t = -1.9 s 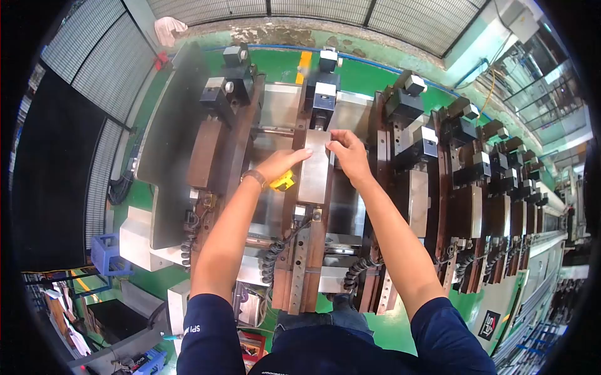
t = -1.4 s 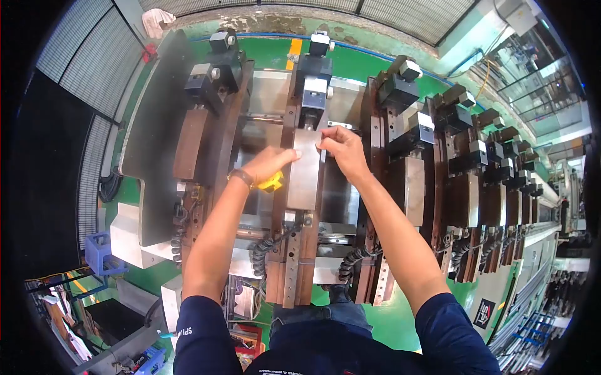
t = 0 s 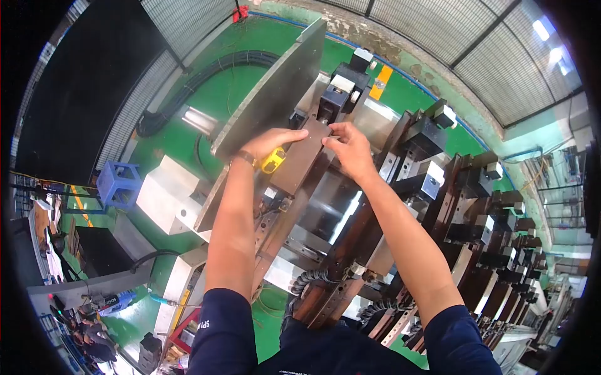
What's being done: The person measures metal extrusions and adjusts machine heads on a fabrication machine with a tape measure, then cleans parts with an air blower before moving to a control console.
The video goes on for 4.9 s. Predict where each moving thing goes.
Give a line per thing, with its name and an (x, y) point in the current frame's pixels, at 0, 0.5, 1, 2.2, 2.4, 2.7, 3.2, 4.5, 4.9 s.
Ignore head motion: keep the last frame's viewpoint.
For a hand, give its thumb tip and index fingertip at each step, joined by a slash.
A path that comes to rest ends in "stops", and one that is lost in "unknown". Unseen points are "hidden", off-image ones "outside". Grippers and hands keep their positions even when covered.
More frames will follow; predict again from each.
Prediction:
yellow tape measure: (272, 160) (277, 153) (268, 168) (376, 178) (392, 155) (398, 148) (393, 158) hidden hidden
black clamp block: (424, 137) (424, 137) (424, 137) (424, 137) (424, 137) (428, 137) (425, 143) (419, 156) (419, 156)
left hand: (305, 132)/(303, 139) (305, 127)/(306, 137) (296, 142)/(297, 147) (411, 165)/(395, 141) (422, 155)/(413, 121) (423, 149)/(420, 123) (419, 156)/(417, 130) (368, 303)/(371, 297) (417, 346)/(417, 350)
right hand: (325, 139)/(332, 128) (325, 140)/(331, 131) (315, 154)/(322, 144) (449, 189)/(457, 180) (431, 168)/(445, 156) (428, 155)/(438, 138) (427, 163)/(437, 144) (399, 312)/(387, 310) (429, 349)/(419, 347)

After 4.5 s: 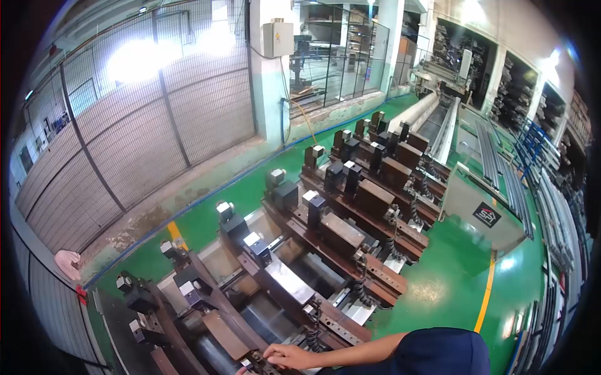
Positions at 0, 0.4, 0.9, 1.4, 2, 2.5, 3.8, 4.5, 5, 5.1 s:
yellow tape measure: hidden hidden (415, 323) (399, 364) outside outside hidden (409, 362) hidden hidden
teal air blow gun: hidden hidden hidden hidden hidden hidden outside (355, 200) (337, 197) (281, 228)
left hand: (244, 374)/(247, 369) (311, 349)/(322, 347) (403, 308)/(410, 309) (384, 351)/(382, 345) outside outside outside (402, 342)/(385, 344) outside outside
right hand: (268, 356)/(270, 361) (335, 331)/(333, 336) (400, 294)/(396, 300) (395, 332)/(387, 330) (393, 373)/(385, 374) outside outside (373, 203)/(373, 216) (337, 192)/(344, 208) (289, 230)/(299, 242)

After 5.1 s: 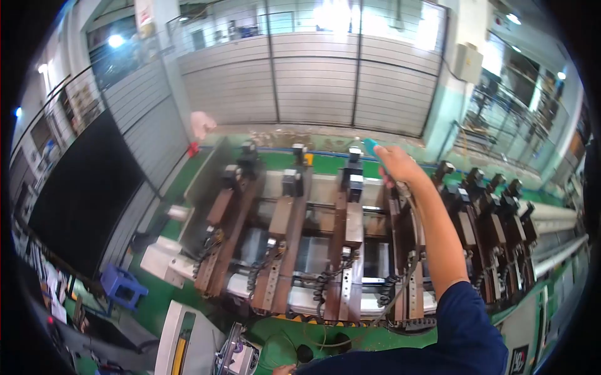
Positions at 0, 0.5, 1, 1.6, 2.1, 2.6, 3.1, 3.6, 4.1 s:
teal air blow gun: (373, 148) (235, 151) (235, 152) (217, 174) (219, 178) (223, 222) (465, 216) hidden hidden
left hand: (292, 364)/(299, 373) (271, 372)/outside (263, 373)/(271, 374) outside outside outside (317, 364)/(312, 361) unknown
right hand: (376, 148)/(377, 165) (231, 153)/(241, 166) (232, 154)/(242, 169) (213, 172)/(224, 186) (217, 176)/(229, 193) (218, 225)/(231, 240) (475, 228)/(467, 247) unknown

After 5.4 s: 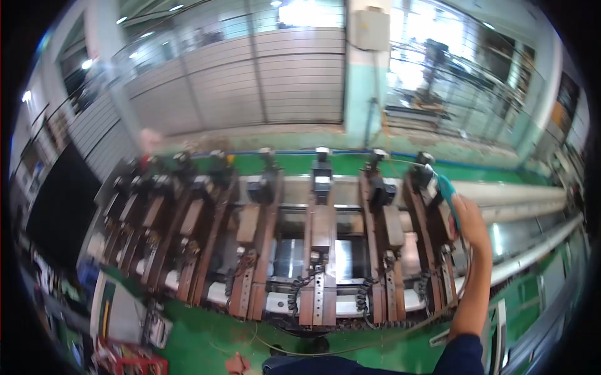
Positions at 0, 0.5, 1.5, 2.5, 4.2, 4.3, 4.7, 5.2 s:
teal air blow gun: (447, 191) (224, 336) (159, 198) (172, 166) hidden (76, 193) (94, 175) (99, 173)
left hand: (239, 353)/(245, 361) (145, 306)/(146, 302) (168, 365)/(171, 368) (183, 363)/(188, 366) unknown
right hand: (455, 195)/(451, 218) (237, 342)/(255, 352) (157, 197)/(170, 210) (170, 164)/(176, 178) unknown

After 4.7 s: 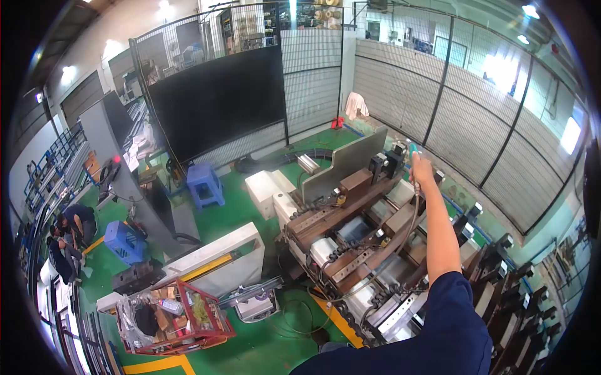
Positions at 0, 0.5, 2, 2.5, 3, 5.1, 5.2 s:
teal air blow gun: (413, 150) (405, 147) (217, 221) (216, 228) (216, 234) (210, 235) (210, 235)
left hand: (245, 367)/(250, 367) (261, 366)/(260, 364) outside unknown
right hand: (415, 153)/(411, 166) (407, 148)/(405, 160) (210, 228)/(215, 227) unknown

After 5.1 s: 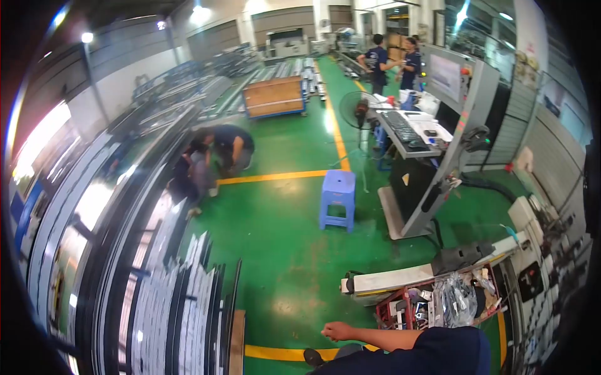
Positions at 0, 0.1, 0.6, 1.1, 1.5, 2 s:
left hand: (271, 371)/(269, 371) (254, 343)/(252, 343) (269, 260)/(269, 262) (281, 214)/(280, 218) (290, 189)/(290, 195) (310, 163)/(310, 168)
right hand: (323, 330)/(330, 335) (316, 317)/(321, 322) (329, 262)/(331, 269) (359, 208)/(359, 215) (350, 189)/(348, 196) (390, 166)/(387, 169)

